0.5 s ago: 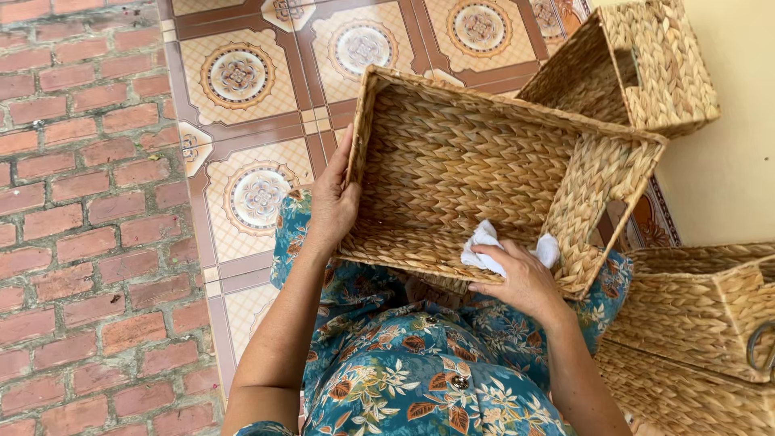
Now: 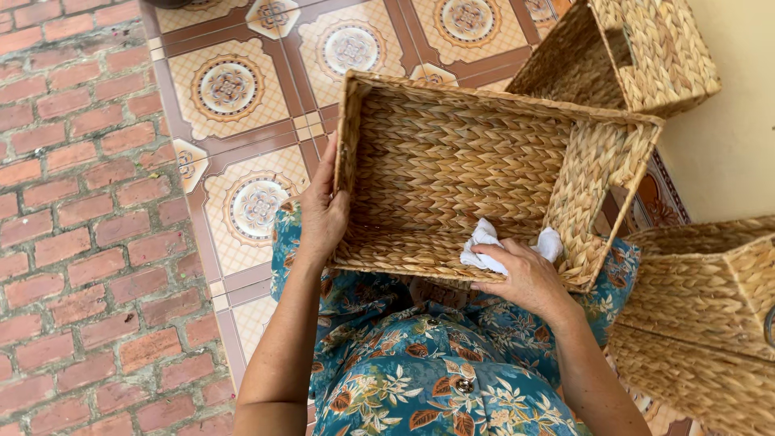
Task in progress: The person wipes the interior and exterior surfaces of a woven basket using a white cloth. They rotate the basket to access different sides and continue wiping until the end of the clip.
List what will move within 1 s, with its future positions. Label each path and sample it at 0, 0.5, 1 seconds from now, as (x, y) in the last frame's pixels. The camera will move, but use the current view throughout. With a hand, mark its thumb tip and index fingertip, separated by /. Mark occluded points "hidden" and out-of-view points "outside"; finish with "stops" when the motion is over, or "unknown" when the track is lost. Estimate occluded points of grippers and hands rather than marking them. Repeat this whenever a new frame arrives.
rectangular woven basket: (484, 182) (460, 206) (441, 189)
white cloth: (490, 248) (498, 276) (647, 285)
left hand: (338, 186)/(330, 134) (313, 223)/(315, 172) (312, 206)/(319, 151)
right hand: (475, 291)/(473, 250) (470, 328)/(473, 276) (645, 281)/(661, 272)

